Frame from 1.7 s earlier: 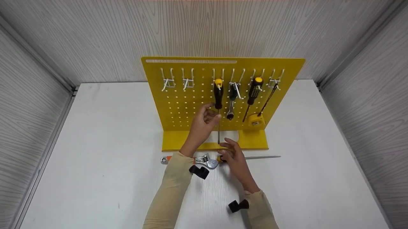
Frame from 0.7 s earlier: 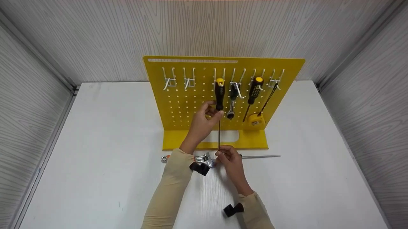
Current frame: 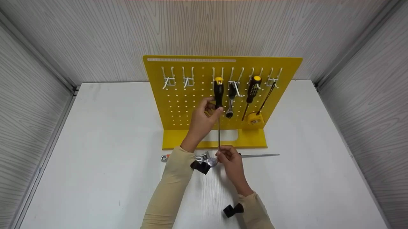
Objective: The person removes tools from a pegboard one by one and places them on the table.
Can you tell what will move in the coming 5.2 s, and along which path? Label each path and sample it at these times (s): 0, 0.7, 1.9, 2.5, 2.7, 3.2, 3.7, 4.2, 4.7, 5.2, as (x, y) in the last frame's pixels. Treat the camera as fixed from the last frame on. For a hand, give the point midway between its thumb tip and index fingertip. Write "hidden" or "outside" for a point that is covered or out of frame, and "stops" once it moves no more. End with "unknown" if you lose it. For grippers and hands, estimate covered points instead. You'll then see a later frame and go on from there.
black and yellow screwdriver with long silver shaft: (219, 111) (220, 113) (222, 117) (222, 119) (224, 121) (221, 126) (224, 130) (231, 137) (243, 147) (247, 156)
left hand: (218, 101) (219, 105) (220, 109) (220, 111) (219, 110) (212, 111) (206, 118) (209, 128) (220, 142) (224, 155)
right hand: (216, 148) (215, 151) (216, 157) (220, 156) (222, 156) (231, 154) (248, 149) (262, 146) (276, 146) (279, 152)

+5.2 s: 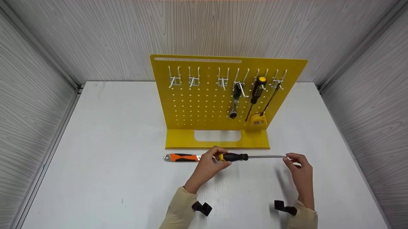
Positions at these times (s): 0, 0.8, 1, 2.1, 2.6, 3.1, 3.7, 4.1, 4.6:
black and yellow screwdriver with long silver shaft: (251, 156) (250, 165) stops
left hand: (227, 155) (227, 165) (227, 165) (225, 164) (225, 165) (223, 162) (220, 151) (218, 141) (217, 131)
right hand: (282, 153) (280, 159) (281, 160) (278, 162) (279, 162) (280, 161) (280, 155) (270, 149) (252, 143)

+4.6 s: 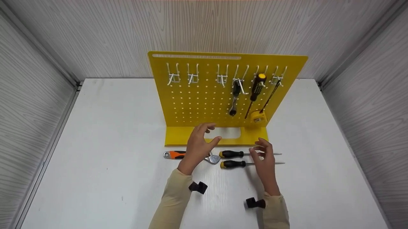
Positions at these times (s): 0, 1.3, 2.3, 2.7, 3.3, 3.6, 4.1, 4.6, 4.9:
left hand: (216, 129) (222, 105) (229, 99) (231, 98) (232, 100) stops
right hand: (251, 140) (241, 127) (236, 121) (235, 120) (234, 117) (235, 117) (231, 119) (231, 122) (231, 123)

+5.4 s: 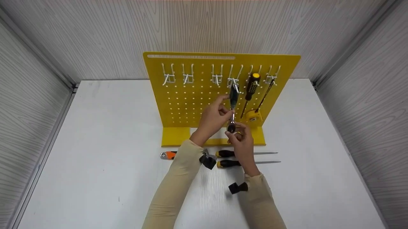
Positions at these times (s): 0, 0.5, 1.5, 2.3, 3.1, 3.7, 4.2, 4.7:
ratchet wrench with dark green handle: (233, 108) (235, 110) (236, 114) (234, 116) (222, 123) (210, 133) (199, 141) (190, 149)
left hand: (231, 101) (232, 103) (233, 108) (231, 110) (218, 116) (203, 127) (188, 134) (178, 144)
right hand: (227, 125) (228, 127) (230, 132) (230, 133) (225, 139) (219, 146) (214, 149) (207, 153)

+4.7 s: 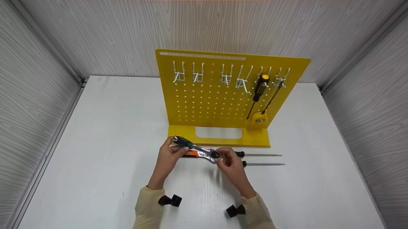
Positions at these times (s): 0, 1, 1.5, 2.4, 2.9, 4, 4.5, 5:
ratchet wrench with dark green handle: (195, 148) (186, 157) (183, 161) (182, 165) (182, 164) (192, 156) stops
left hand: (184, 141) (170, 151) (168, 156) (166, 162) (166, 162) (167, 156) (174, 147) (191, 130)
right hand: (212, 152) (203, 159) (200, 162) (200, 165) (201, 164) (206, 157) (217, 147) (235, 133)

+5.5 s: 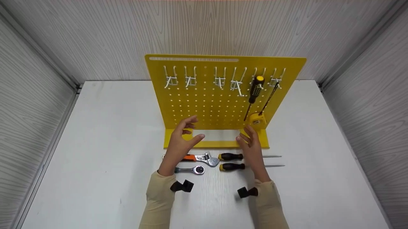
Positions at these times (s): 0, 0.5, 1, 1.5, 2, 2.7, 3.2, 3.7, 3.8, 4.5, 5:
screwdriver with yellow-dotted black handle and dark shaft: (253, 98) (253, 98) (253, 98) (252, 100) (253, 103) (254, 104) (254, 105) (254, 105) (254, 107) (255, 112) (258, 113)
left hand: (198, 123) (211, 114) (221, 112) (233, 108) (239, 105) (250, 99) (251, 98) (250, 99) (251, 101) (252, 105) (255, 107)
right hand: (240, 128) (244, 120) (243, 119) (243, 123) (243, 128) (243, 131) (243, 131) (242, 131) (242, 133) (242, 136) (244, 138)

